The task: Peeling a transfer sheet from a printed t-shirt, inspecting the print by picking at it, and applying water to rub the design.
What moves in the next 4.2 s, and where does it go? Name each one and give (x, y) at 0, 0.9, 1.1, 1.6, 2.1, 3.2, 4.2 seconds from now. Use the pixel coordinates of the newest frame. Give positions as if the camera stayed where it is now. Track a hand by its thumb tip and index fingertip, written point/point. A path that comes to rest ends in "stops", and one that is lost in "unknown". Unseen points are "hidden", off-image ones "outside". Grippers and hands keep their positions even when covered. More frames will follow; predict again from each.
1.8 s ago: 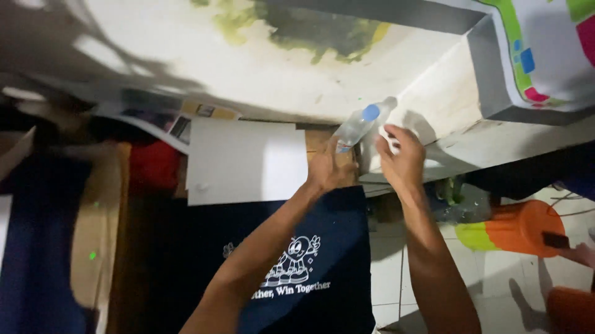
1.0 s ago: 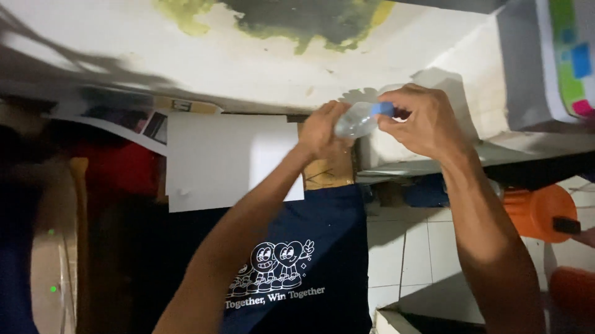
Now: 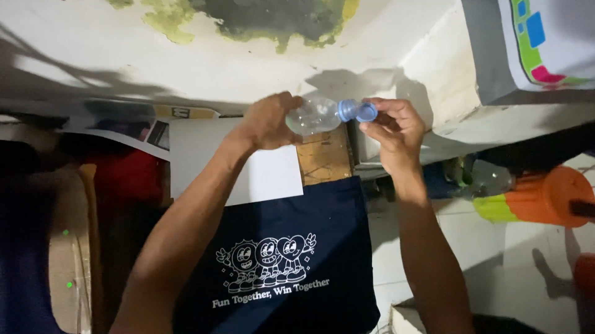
clear plastic water bottle: (309, 116) (282, 104) (281, 103) (276, 99) (276, 100) (276, 100) (310, 133)
blue bottle cap: (366, 112) (353, 110) (351, 111) (347, 112) (345, 113) (342, 112) (371, 126)
left hand: (297, 142)/(303, 109) (278, 118)/(290, 95) (277, 116)/(289, 94) (273, 108)/(285, 94) (275, 106)/(282, 97) (272, 108)/(279, 98) (314, 154)/(306, 128)
right hand: (359, 124)/(377, 103) (344, 124)/(360, 105) (342, 123)/(357, 105) (339, 125)/(355, 107) (338, 126)/(351, 109) (336, 125)/(349, 108) (364, 141)/(383, 115)

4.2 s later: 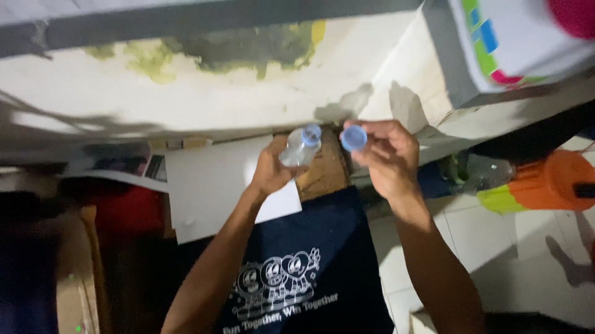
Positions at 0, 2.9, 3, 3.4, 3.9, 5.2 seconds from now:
clear plastic water bottle: (297, 150) hidden (265, 241) (308, 219) (325, 138) hidden
blue bottle cap: (353, 138) (341, 306) (342, 304) (333, 239) (340, 128) hidden
right hand: (350, 153)/(364, 126) (340, 312)/(339, 297) (340, 312)/(343, 295) (336, 247)/(323, 235) (338, 136)/(334, 124) (338, 279)/(336, 258)

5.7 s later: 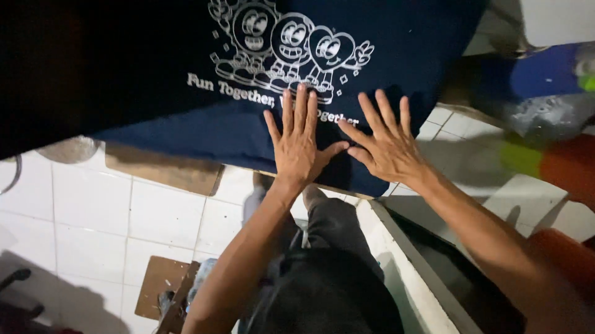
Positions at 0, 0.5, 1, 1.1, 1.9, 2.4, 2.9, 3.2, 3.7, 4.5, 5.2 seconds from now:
left hand: (346, 148)/(315, 92) (351, 144)/(314, 90) (355, 132)/(334, 87) (368, 134)/(333, 88) (355, 128)/(331, 86) (346, 118)/(332, 84) (359, 125)/(331, 84) (349, 127)/(328, 83) (350, 122)/(327, 83) (355, 126)/(325, 83) (350, 119)/(327, 83)
right hand: (343, 148)/(335, 118) (353, 141)/(341, 113) (354, 148)/(340, 122) (363, 149)/(346, 125) (353, 141)/(340, 117) (351, 142)/(339, 120) (357, 143)/(345, 119) (354, 142)/(343, 119) (356, 143)/(343, 121) (354, 139)/(342, 115) (356, 145)/(343, 123)

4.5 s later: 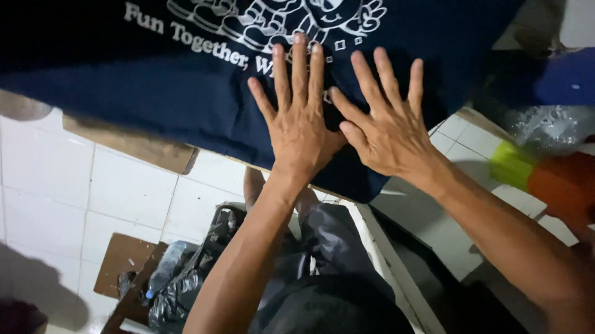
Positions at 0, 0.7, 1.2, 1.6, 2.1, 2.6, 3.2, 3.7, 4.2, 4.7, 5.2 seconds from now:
left hand: (348, 111)/(316, 48) (342, 102)/(318, 47) (327, 93)/(307, 45) (358, 116)/(309, 48) (283, 113)/(220, 68) (291, 111)/(221, 66) (330, 137)/(276, 71) (333, 138)/(279, 69) (348, 126)/(327, 42) stops
right hand: (345, 127)/(333, 93) (346, 135)/(333, 104) (335, 121)/(322, 90) (355, 129)/(338, 100) (449, 68)/(487, 33) (420, 135)/(416, 118) (347, 134)/(347, 90) (407, 65)/(414, 41) (342, 86)/(339, 92) (349, 103)/(341, 107) (353, 104)/(341, 99)

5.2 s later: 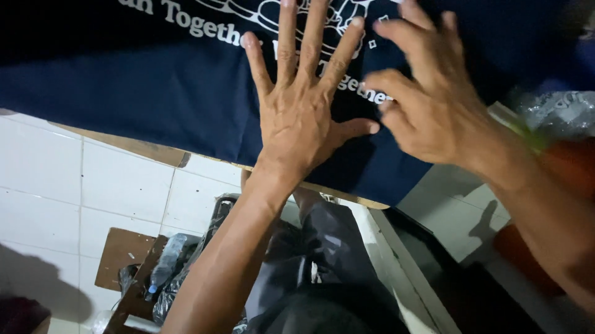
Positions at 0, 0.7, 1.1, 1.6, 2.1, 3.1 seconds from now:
right hand: (388, 101)/(374, 94) (393, 103)/(377, 98) (397, 108)/(390, 109) (403, 109)/(390, 106) (408, 106)/(395, 103) (406, 114)/(400, 115)

